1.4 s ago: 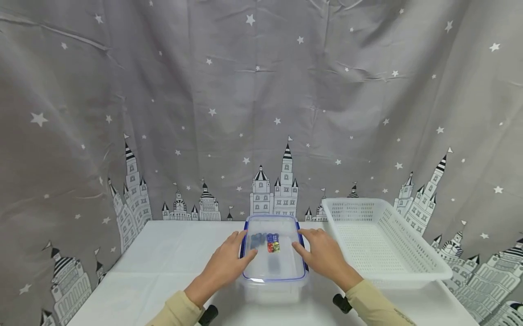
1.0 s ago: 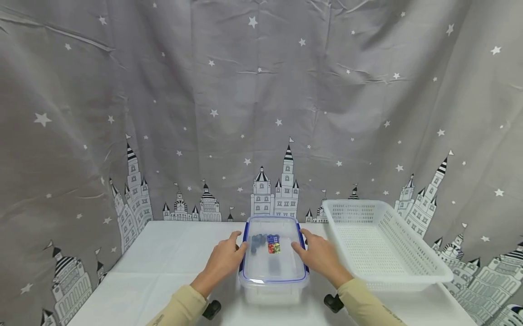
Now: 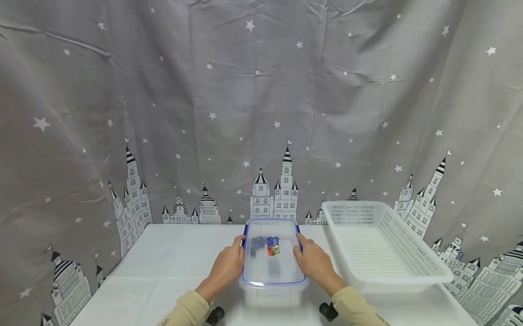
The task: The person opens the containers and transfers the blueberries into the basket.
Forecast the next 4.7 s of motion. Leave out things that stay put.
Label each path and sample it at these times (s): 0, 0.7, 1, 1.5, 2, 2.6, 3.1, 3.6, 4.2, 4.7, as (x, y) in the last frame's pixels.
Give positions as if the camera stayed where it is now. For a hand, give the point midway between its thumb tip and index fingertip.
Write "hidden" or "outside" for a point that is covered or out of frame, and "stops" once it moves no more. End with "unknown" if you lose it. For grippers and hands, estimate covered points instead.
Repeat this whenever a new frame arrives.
left hand: (234, 240) (234, 240) (228, 242) (229, 243) (240, 242) (239, 241) (239, 241) (239, 242) (237, 245) (239, 250)
right hand: (286, 239) (287, 239) (286, 238) (286, 239) (286, 239) (288, 237) (290, 237) (297, 241) (287, 244) (285, 248)

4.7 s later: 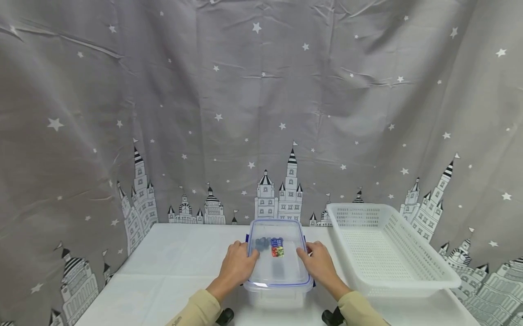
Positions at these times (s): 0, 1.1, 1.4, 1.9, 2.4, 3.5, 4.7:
clear plastic lid with blue rim and sticker: (277, 252) (279, 243) (280, 239) (277, 234) (262, 231) (223, 234) (194, 243)
left hand: (244, 250) (244, 235) (245, 233) (242, 227) (228, 230) (189, 233) (160, 244)
right hand: (290, 249) (293, 236) (296, 233) (293, 227) (279, 223) (240, 229) (208, 245)

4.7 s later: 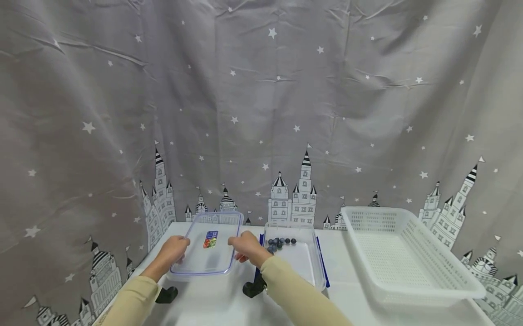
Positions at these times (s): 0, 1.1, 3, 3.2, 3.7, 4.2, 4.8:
clear plastic lid with blue rim and sticker: (210, 242) (204, 254) (202, 259) stops
left hand: (177, 241) (173, 255) (169, 257) (169, 257) (169, 257) (169, 256) (184, 244)
right hand: (223, 243) (216, 255) (213, 256) (213, 257) (215, 256) (219, 251) (230, 240)

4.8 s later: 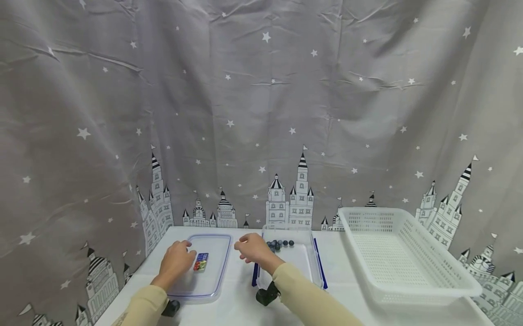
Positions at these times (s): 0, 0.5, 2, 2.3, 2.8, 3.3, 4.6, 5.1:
left hand: (182, 248) (213, 240) (258, 256) (256, 258) (254, 260) stops
right hand: (228, 243) (246, 240) (297, 249) (300, 248) (298, 242) (281, 225) (272, 230) (280, 238)

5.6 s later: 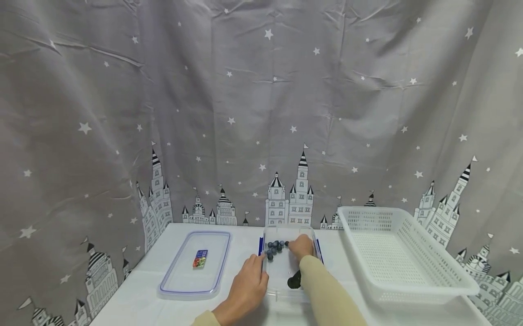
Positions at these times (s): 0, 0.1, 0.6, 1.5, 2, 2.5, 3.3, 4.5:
blueberry: (287, 244) (286, 243) (286, 245) hidden hidden (284, 247) (282, 235) (297, 222)
right hand: (284, 244) (284, 244) (285, 246) (281, 248) (282, 248) (281, 246) (271, 236) (287, 222)

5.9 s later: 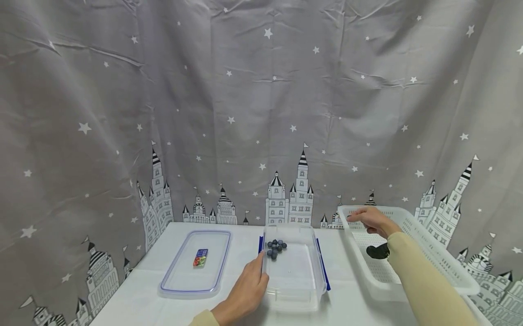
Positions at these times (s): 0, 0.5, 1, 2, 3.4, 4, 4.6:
blueberry: (349, 219) (360, 229) (368, 238) (380, 245) hidden hidden hidden
right hand: (337, 219) (349, 228) (359, 238) (369, 246) (361, 236) (335, 223) (319, 219)

